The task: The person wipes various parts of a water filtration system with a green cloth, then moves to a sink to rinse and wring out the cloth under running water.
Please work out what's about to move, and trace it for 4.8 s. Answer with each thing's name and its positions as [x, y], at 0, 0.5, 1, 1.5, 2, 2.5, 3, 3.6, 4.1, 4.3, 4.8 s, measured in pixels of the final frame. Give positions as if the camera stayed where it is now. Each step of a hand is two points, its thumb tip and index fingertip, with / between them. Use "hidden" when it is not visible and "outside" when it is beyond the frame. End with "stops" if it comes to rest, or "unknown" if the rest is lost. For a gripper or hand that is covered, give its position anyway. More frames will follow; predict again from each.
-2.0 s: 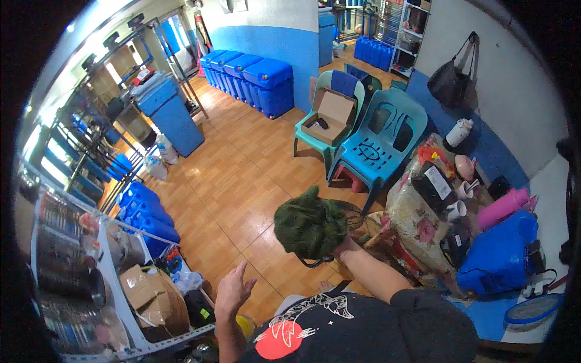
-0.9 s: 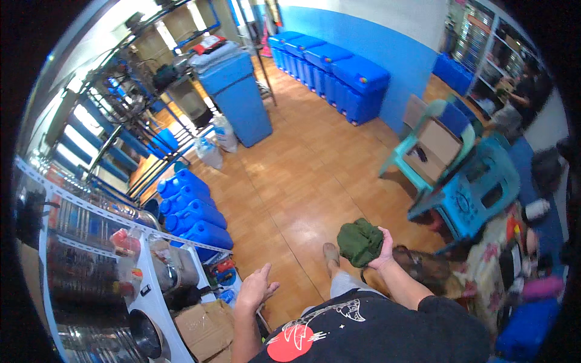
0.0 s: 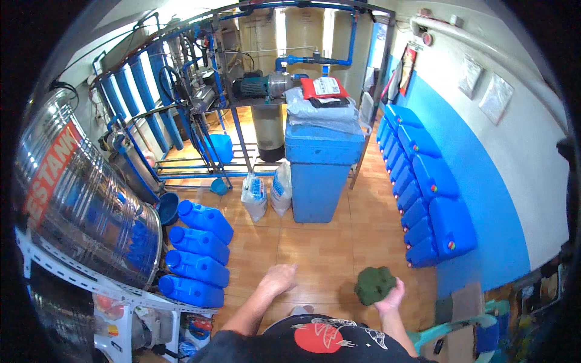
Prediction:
green cloth: [374, 285] [416, 233] [403, 192] [396, 151] [345, 70] [322, 65] [329, 66] [292, 63] [337, 66] [333, 64] [347, 67]
left hand: [294, 284]/[292, 271] [359, 226]/[358, 218] [382, 185]/[380, 181] [378, 188]/[372, 185] [300, 158]/[286, 152] [275, 158]/[264, 154] [284, 143]/[274, 139] [265, 134]/[260, 131] [245, 142]/[240, 138] [245, 140]/[242, 135] [256, 134]/[254, 128]
right hand: [398, 278]/[385, 270] [431, 224]/[423, 220] [404, 190]/[400, 192] [398, 150]/[394, 150] [343, 59]/[340, 63] [329, 70]/[328, 63] [329, 71]/[327, 62] [293, 64]/[289, 58] [336, 70]/[334, 66] [338, 70]/[334, 63] [347, 73]/[342, 67]

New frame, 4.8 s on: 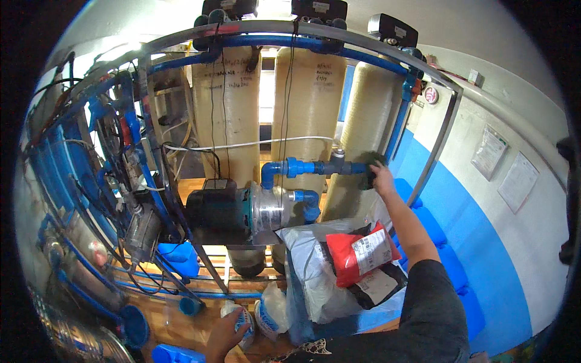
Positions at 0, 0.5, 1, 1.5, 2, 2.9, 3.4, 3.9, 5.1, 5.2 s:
green cloth: [372, 169] [392, 53] [390, 61] [440, 80] [355, 64] [376, 139] [351, 169] [290, 159] [318, 198] [295, 205]
left hand: [250, 327]/[241, 309] [261, 334]/[247, 317] [267, 331]/[254, 316] [283, 328]/[270, 313] [270, 330]/[258, 317] [291, 331]/[282, 317] [289, 344]/[280, 332] [239, 335]/[235, 319] [217, 327]/[218, 313] [215, 328]/[216, 313]
right hand: [372, 179]/[365, 168] [371, 53]/[376, 38] [398, 60]/[395, 44] [418, 65]/[424, 62] [350, 77]/[357, 58] [384, 152]/[379, 146] [358, 167]/[347, 157] [294, 156]/[287, 148] [306, 199]/[314, 190] [278, 209]/[284, 194]

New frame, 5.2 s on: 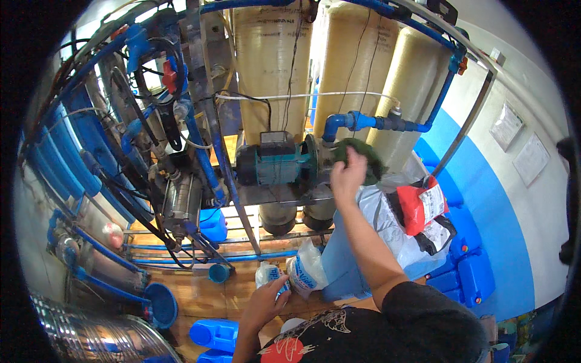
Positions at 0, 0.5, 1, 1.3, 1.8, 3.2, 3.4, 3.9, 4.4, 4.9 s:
green cloth: [360, 158] [312, 141] [330, 160] [339, 154] [290, 145] [252, 157] [258, 178] [212, 196] [186, 198] [255, 68]
left hand: [287, 294]/[285, 278] [277, 288]/[272, 267] [282, 283]/[280, 263] [274, 291]/[271, 273] [276, 288]/[273, 271] [264, 297]/[258, 281] [263, 297]/[258, 281] [263, 300]/[259, 286] [261, 306]/[256, 292] [262, 302]/[256, 286]
right hand: [343, 162]/[349, 147] [310, 145]/[304, 134] [326, 162]/[337, 147] [332, 148]/[343, 136] [290, 141]/[281, 132] [244, 165]/[240, 154] [257, 200]/[249, 190] [229, 200]/[212, 193] [192, 211]/[178, 203] [269, 79]/[264, 58]

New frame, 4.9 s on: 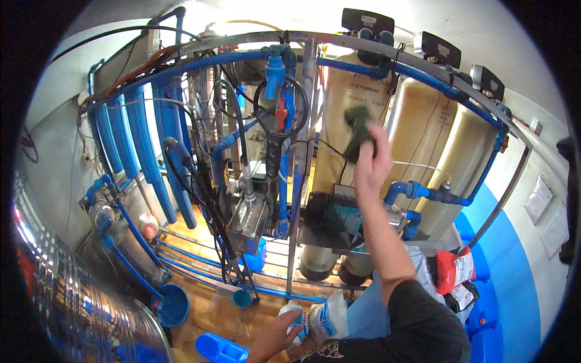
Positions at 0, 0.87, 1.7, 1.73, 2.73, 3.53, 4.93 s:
green cloth: [358, 132] [386, 48] [367, 38] [369, 38] [409, 55] [425, 85] [357, 139]
left hand: [301, 328]/[300, 313] [313, 327]/[310, 311] [320, 301]/[318, 288] [322, 301]/[320, 288] [332, 316]/[333, 302] [338, 314]/[340, 302] [317, 332]/[316, 320]
right hand: [366, 144]/[366, 127] [398, 40]/[389, 40] [355, 23]/[362, 23] [355, 25]/[363, 26] [419, 53]/[415, 41] [412, 91]/[418, 80] [363, 134]/[354, 133]

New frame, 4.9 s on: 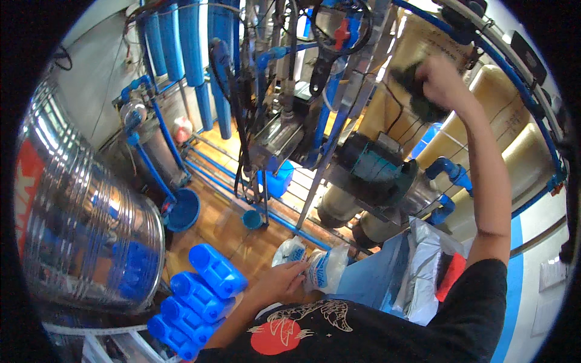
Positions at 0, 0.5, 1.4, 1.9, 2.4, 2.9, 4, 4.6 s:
green cloth: [419, 91] [317, 174] [281, 156] [293, 142] [302, 219] [194, 263] [190, 223] [163, 192]
left hand: [304, 278]/[308, 266] [290, 303]/[291, 288] [225, 271]/[229, 255] [223, 265]/[225, 251] [237, 263]/[237, 249] [183, 252]/[198, 253] [191, 220]/[188, 223] [168, 195]/[160, 187]
right hand: [428, 88]/[418, 83] [322, 163]/[310, 153] [288, 160]/[282, 146] [290, 146]/[296, 134] [295, 209]/[294, 205] [198, 272]/[190, 257] [229, 225]/[232, 221] [171, 187]/[169, 197]

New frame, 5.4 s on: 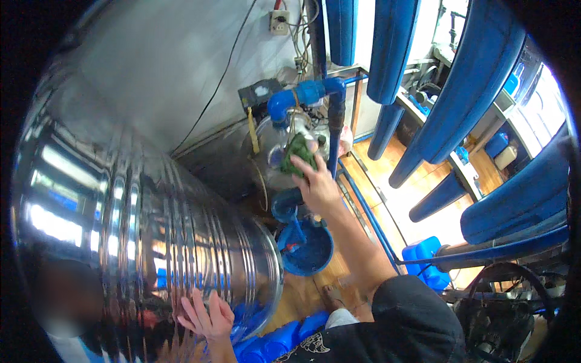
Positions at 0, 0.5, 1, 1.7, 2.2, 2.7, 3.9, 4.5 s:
green cloth: [299, 155] [350, 201] [424, 188] [385, 254] [370, 292] [329, 333] [321, 318] [325, 310]
clear plastic container: [360, 283] [360, 283] [360, 283] [360, 283] [360, 283] [360, 283] [353, 279] [340, 294]
left hand: [215, 297]/[212, 290] [219, 297]/[215, 290] [216, 297]/[213, 291] [215, 297]/[213, 292] [223, 297]/[221, 288] [236, 301]/[235, 292] [322, 320]/[319, 309] [327, 312]/[323, 302]
right hand: [298, 181]/[296, 160] [363, 190]/[356, 192] [425, 191]/[429, 188] [392, 249]/[391, 248] [380, 280]/[377, 283] [335, 322]/[336, 324] [348, 285]/[355, 270] [343, 299]/[343, 290]

